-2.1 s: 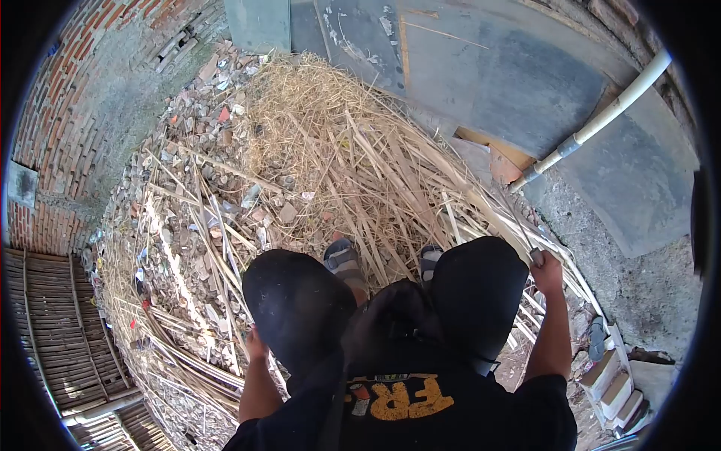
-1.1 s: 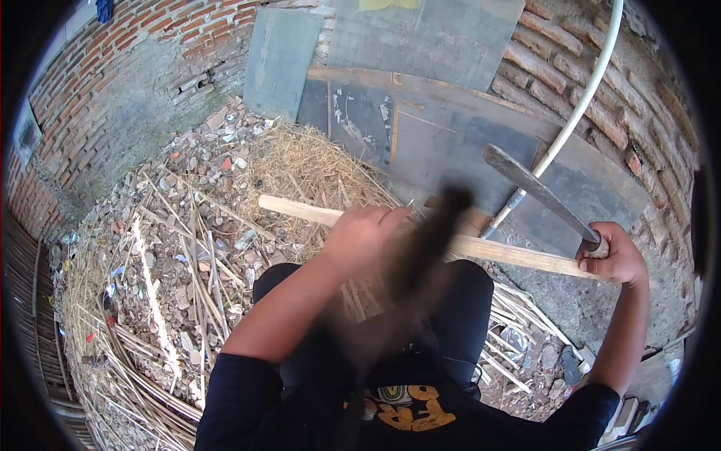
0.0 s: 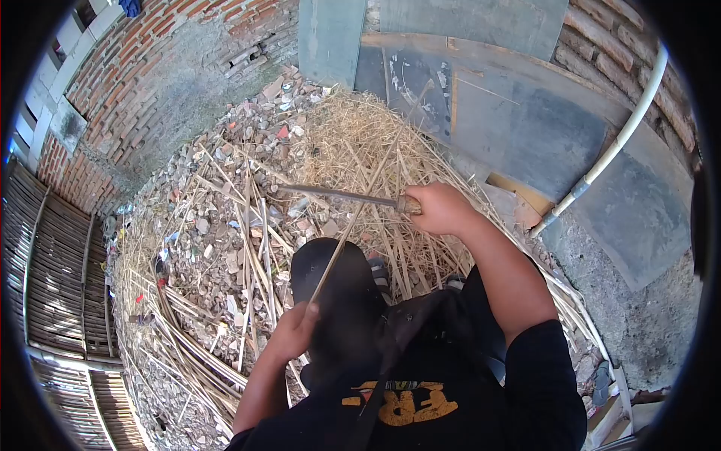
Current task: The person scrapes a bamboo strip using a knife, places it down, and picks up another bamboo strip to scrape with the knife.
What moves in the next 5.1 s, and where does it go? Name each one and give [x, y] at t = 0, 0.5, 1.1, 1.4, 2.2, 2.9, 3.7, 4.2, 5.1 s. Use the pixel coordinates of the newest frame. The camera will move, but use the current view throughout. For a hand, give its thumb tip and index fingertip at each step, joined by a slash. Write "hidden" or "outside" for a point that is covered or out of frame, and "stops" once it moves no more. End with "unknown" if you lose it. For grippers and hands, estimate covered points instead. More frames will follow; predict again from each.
long knife with wooden handle: [349, 196] [355, 198] [349, 232] [363, 192] [381, 171] [355, 230] [372, 180] [348, 206] [390, 160]
long flat bamboo strip: [354, 220] [362, 209] [371, 216] [369, 214] [370, 218] [378, 225] [374, 215] stops
left hand: [313, 304]/[315, 319] [314, 300]/[316, 317] [318, 306]/[314, 323] [314, 313]/[303, 329] [317, 317]/[308, 329] stops
right hand: [413, 219]/[410, 207] [415, 224]/[413, 214] [417, 236]/[413, 224] [427, 219]/[424, 206] [433, 205]/[430, 193] [429, 225]/[422, 213] [432, 210]/[425, 199] [416, 224]/[411, 215] [431, 200]/[428, 190]

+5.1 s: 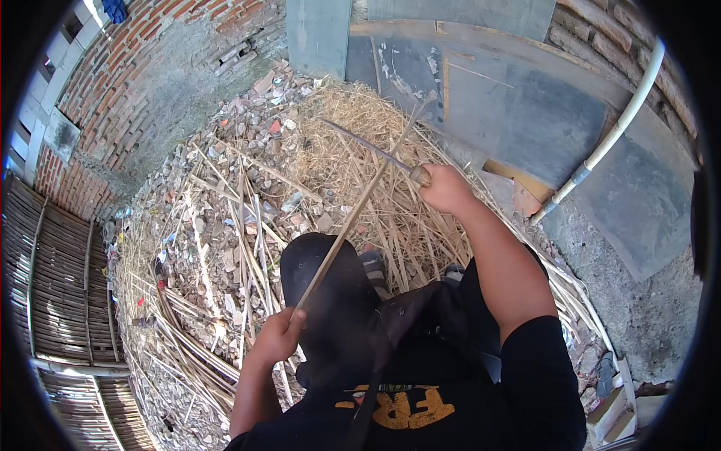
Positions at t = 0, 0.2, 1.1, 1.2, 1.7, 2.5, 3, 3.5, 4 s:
long knife with wooden handle: [377, 150] [326, 237] [359, 157] [336, 211] [335, 202] [352, 171] [365, 155] [377, 151] [389, 140]
right hand: [422, 190]/[419, 180] [396, 228]/[393, 220] [418, 198]/[415, 186] [409, 221]/[404, 208] [407, 221]/[402, 207] [412, 202]/[409, 193] [419, 197]/[416, 184] [428, 189]/[425, 183] [432, 184]/[429, 174]

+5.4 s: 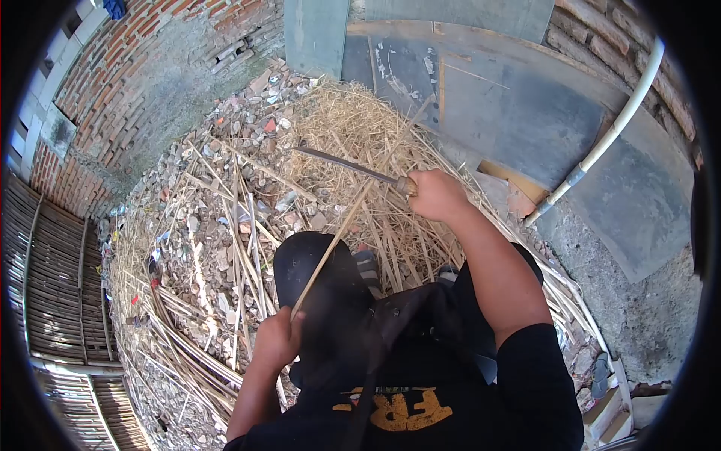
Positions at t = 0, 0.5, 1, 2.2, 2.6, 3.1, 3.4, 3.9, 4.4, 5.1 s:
long knife with wooden handle: [356, 167] [365, 159] [372, 148] [423, 107] [407, 116] [366, 144] [369, 140] [359, 152] [330, 215] [323, 208]
long flat bamboo strip: [355, 209] [358, 208] [358, 205] [366, 185] [354, 188] [361, 214] [357, 204] [364, 215] [361, 191] [352, 184]
left hand: [300, 313]/[290, 323] [301, 313]/[289, 323] [301, 313]/[290, 324] [297, 308]/[297, 323] [299, 312]/[299, 323] [300, 322]/[281, 325] [300, 322]/[279, 322] [297, 331]/[271, 334] [305, 315]/[288, 326] [302, 313]/[286, 323]
right hand: [415, 201]/[410, 189] [421, 194]/[417, 186] [428, 188]/[424, 175] [450, 159]/[454, 143] [435, 166]/[438, 146] [426, 184]/[423, 166] [429, 182]/[426, 164] [424, 187]/[422, 168] [410, 216]/[403, 204] [395, 218]/[392, 208]

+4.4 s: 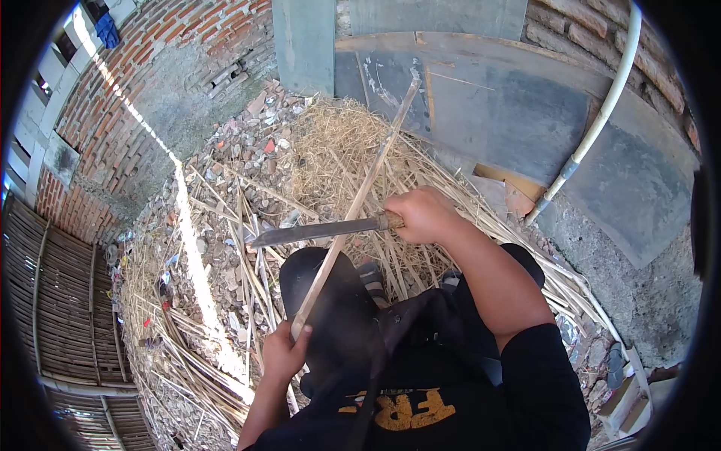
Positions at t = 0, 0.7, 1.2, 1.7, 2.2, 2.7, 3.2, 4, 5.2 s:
long knife with wooden handle: [327, 230] [320, 224] [319, 232] [320, 225] [320, 229] [319, 212] [333, 212] [313, 246] [324, 214]
long flat bamboo strip: [356, 205] [347, 199] [350, 200] [361, 181] [368, 172] [351, 166] [362, 175] [365, 164] [363, 176]
left hand: [310, 327]/[294, 338] [306, 325]/[293, 335] [310, 326]/[297, 338] [314, 304]/[302, 315] [318, 302]/[306, 313] [316, 301]/[307, 313] [314, 305]/[303, 318] [319, 303]/[311, 314] [318, 307]/[310, 320]
right hand: [403, 225]/[396, 215] [389, 229]/[386, 219] [391, 229]/[386, 219] [397, 219]/[394, 208] [399, 217]/[395, 209] [399, 218]/[393, 207] [404, 215]/[399, 204] [388, 232]/[381, 222] [394, 212]/[392, 202]

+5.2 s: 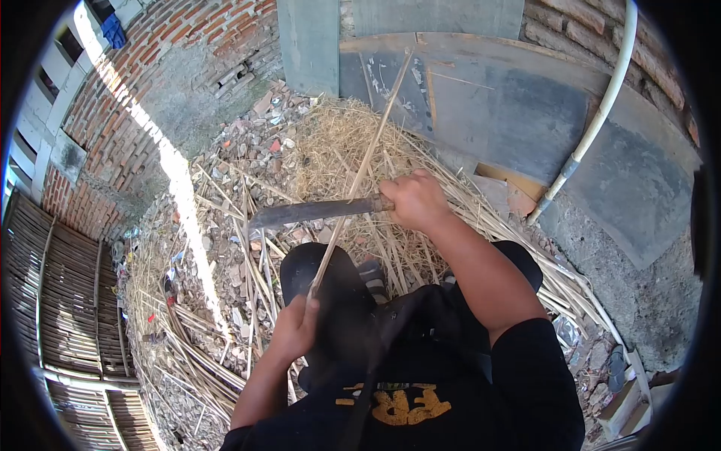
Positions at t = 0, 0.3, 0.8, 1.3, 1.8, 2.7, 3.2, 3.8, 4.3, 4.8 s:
long knife with wooden handle: [323, 210] [311, 207] [317, 206] [325, 208] [320, 215] [320, 202] [316, 200] [316, 194] [327, 196] [330, 193]
long flat bamboo strip: [362, 173] [360, 166] [364, 161] [367, 167] [361, 170] [347, 160] [347, 159] [348, 161] [361, 165] [364, 169]
left hand: [315, 300]/[308, 312] [315, 297]/[308, 309] [316, 300]/[306, 308] [316, 299]/[310, 310] [319, 304]/[316, 316] [311, 300]/[308, 311] [311, 301]/[311, 315] [305, 304]/[308, 315] [308, 308]/[308, 318] [306, 311]/[308, 319]
right hand: [392, 209]/[390, 198] [385, 222]/[383, 211] [394, 209]/[390, 193] [396, 201]/[394, 191] [395, 215]/[390, 205] [397, 210]/[393, 199] [390, 212]/[388, 201] [393, 205]/[389, 195] [401, 195]/[399, 181] [399, 195]/[401, 185]

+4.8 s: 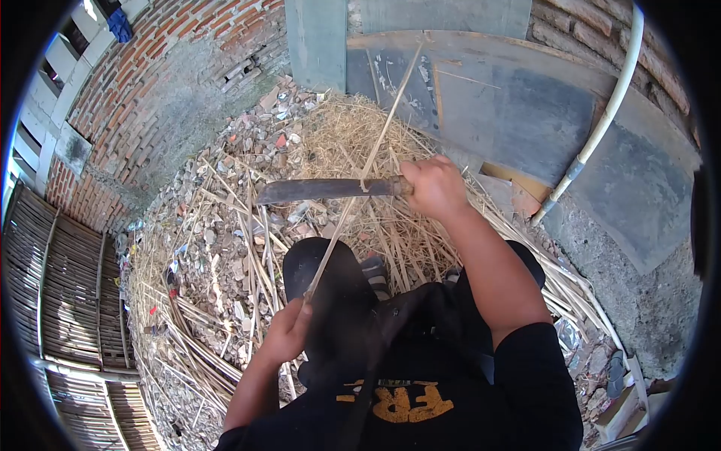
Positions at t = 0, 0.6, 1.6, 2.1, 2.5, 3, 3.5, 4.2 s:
long knife with wooden handle: [335, 188] [336, 183] [341, 186] [337, 189] [336, 193] [337, 191] [322, 240] [335, 205]
long flat bamboo strip: [368, 165] [356, 165] [368, 164] [364, 168] [360, 178] [364, 184] [363, 175] [368, 182]
left hand: [308, 306]/[309, 314] [301, 310]/[306, 317] [301, 312]/[299, 322] [304, 314]/[301, 325] [308, 316]/[304, 328] [307, 314]/[300, 325] [308, 313]/[306, 323] [300, 317]/[298, 328]
right hand: [403, 191]/[405, 182] [411, 188]/[413, 178] [418, 189]/[416, 176] [410, 194]/[407, 180] [407, 200]/[408, 186] [408, 198]/[409, 185] [390, 217]/[390, 206] [402, 204]/[402, 194]

